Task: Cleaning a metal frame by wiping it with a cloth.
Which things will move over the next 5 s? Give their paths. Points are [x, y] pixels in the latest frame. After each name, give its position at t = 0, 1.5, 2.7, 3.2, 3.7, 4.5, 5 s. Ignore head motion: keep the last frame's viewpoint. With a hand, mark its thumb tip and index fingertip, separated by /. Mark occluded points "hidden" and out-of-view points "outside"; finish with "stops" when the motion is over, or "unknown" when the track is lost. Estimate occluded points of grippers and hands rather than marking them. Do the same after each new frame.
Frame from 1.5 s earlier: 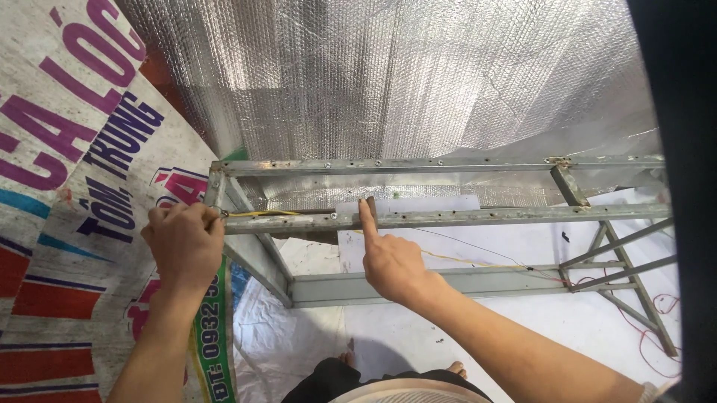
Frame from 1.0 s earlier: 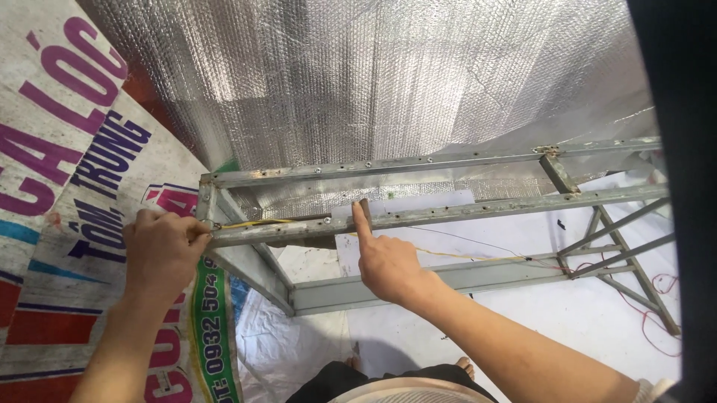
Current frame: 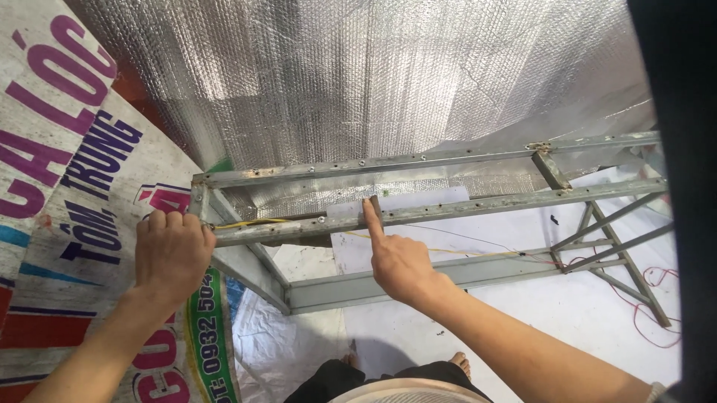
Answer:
small flat metal scraper: [376, 208] [441, 199] [416, 210] [424, 207] [411, 215] [460, 211] [466, 210]
left hand: [205, 229]/[190, 236] [208, 232]/[215, 226] [222, 229]/[203, 232] [230, 221]/[221, 227] [202, 242]/[200, 242] [170, 249]/[158, 240] [170, 245]/[156, 248]
right hand: [383, 254]/[371, 203] [443, 241]/[437, 191] [421, 252]/[415, 201] [426, 248]/[424, 198] [414, 255]/[411, 208] [459, 251]/[458, 205] [477, 245]/[463, 201]

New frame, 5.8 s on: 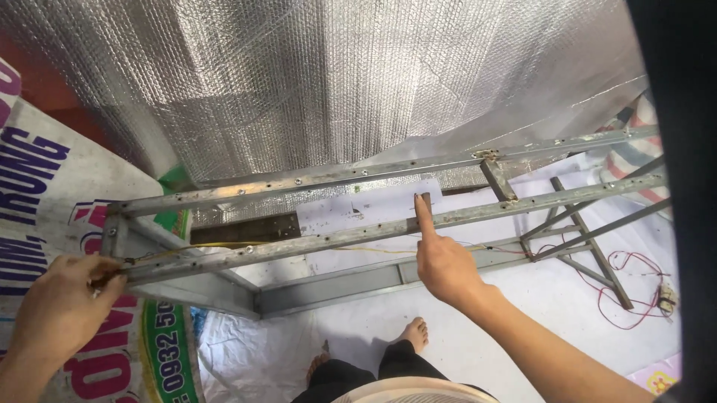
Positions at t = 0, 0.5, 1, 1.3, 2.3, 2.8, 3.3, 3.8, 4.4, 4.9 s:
small flat metal scraper: [427, 205] [429, 206] [432, 205] [430, 205] [354, 179] [413, 165] [452, 162] [471, 167] [508, 163] [528, 160]
left hand: [115, 283]/[111, 275] [108, 292]/[108, 278] [111, 290]/[112, 283] [117, 291]/[105, 290] [236, 233]/[229, 209] [324, 221]/[299, 192] [385, 207]/[371, 176] [415, 202]/[400, 172] [464, 195]/[447, 157] [506, 197]/[486, 166]
right hand: [423, 247]/[425, 197] [423, 245]/[428, 198] [422, 241]/[431, 198] [420, 242]/[429, 199] [359, 211]/[346, 184] [420, 196]/[405, 168] [459, 193]/[445, 167] [478, 197]/[461, 171] [515, 191]/[497, 169] [541, 189]/[518, 165]

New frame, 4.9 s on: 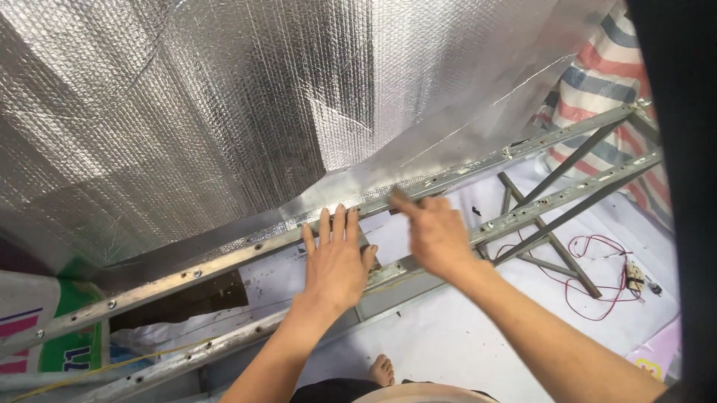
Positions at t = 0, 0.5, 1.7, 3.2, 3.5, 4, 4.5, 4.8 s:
small flat metal scraper: [400, 196] [408, 190] [476, 173] [552, 156] [604, 141] [573, 147] [522, 154] [466, 169]
left hand: [371, 248]/[352, 214] [374, 249]/[348, 213] [459, 224]/[436, 190] [522, 211]/[503, 166] [529, 223]/[511, 167] [523, 222]/[502, 165] [445, 214]/[403, 186] [414, 215]/[376, 194]
right hand: [418, 224]/[393, 202] [423, 218]/[398, 194] [490, 202]/[464, 182] [578, 185]/[542, 168] [607, 174]/[596, 145] [569, 180]/[561, 152] [518, 185]/[511, 158] [476, 203]/[460, 172]

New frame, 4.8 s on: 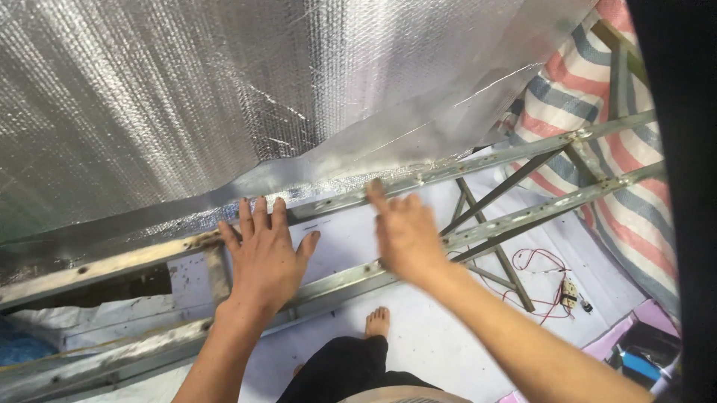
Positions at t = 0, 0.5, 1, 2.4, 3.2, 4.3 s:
small flat metal scraper: [376, 188] [306, 201] [279, 202] [273, 215] [224, 214] [190, 220]
left hand: [311, 233]/[277, 204] [291, 244]/[256, 210] [284, 242]/[252, 208] [225, 247]/[186, 218] [192, 262]/[147, 227] [85, 301]/[69, 249]
right hand: [382, 226]/[370, 190] [320, 238]/[295, 208] [299, 241]/[270, 210] [299, 236]/[271, 224] [249, 232]/[231, 218] [199, 254]/[186, 230]

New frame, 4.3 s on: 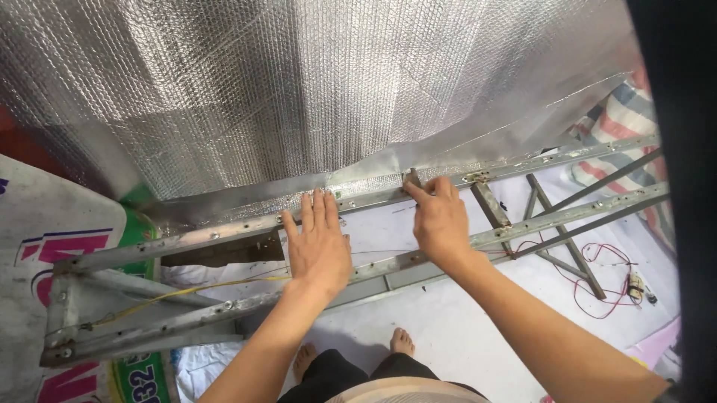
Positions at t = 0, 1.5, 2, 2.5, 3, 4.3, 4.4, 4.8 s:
small flat metal scraper: [412, 179] [277, 195] [214, 216] [152, 242] [102, 253] [265, 216] [305, 214] [338, 257]
left hand: [345, 238]/[328, 197] [231, 249]/[198, 214] [192, 275]/[140, 246] [144, 299]/[83, 267] [131, 307]/[57, 282] [135, 297]/[82, 266] [142, 299]/[89, 266] [294, 275]/[268, 234]
right hand: [420, 207]/[406, 187] [289, 226]/[273, 197] [229, 250]/[209, 224] [163, 281]/[142, 251] [116, 295]/[93, 258] [280, 254]/[260, 224] [316, 251]/[303, 222] [365, 293]/[336, 261]

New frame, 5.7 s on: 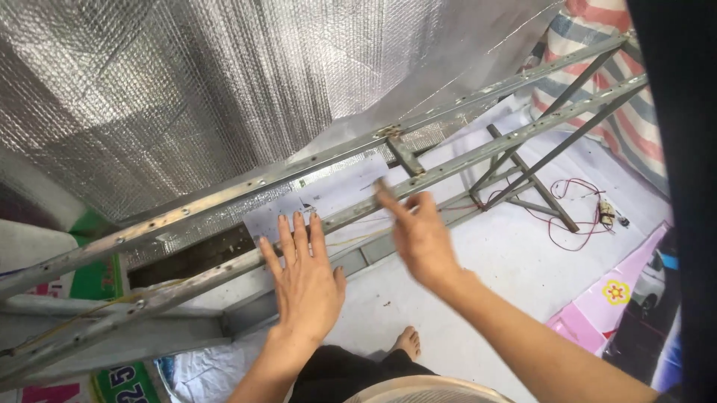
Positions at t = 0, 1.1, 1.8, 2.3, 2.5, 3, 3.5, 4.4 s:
small flat metal scraper: [383, 188] [437, 176] [504, 161] [529, 155] [596, 122] [610, 115] [631, 97] [617, 111]
left hand: [338, 272]/[313, 220] [358, 272]/[335, 209] [432, 238]/[400, 188] [507, 213]/[492, 158] [514, 212]/[499, 159] [524, 202]/[504, 154] [542, 185]/[528, 147] [556, 167]/[536, 165]
right hand: [401, 225]/[376, 197] [462, 211]/[435, 179] [529, 204]/[508, 168] [554, 199]/[526, 162] [611, 165]/[593, 127] [638, 159]/[611, 117] [646, 138]/[630, 94] [640, 146]/[615, 114]

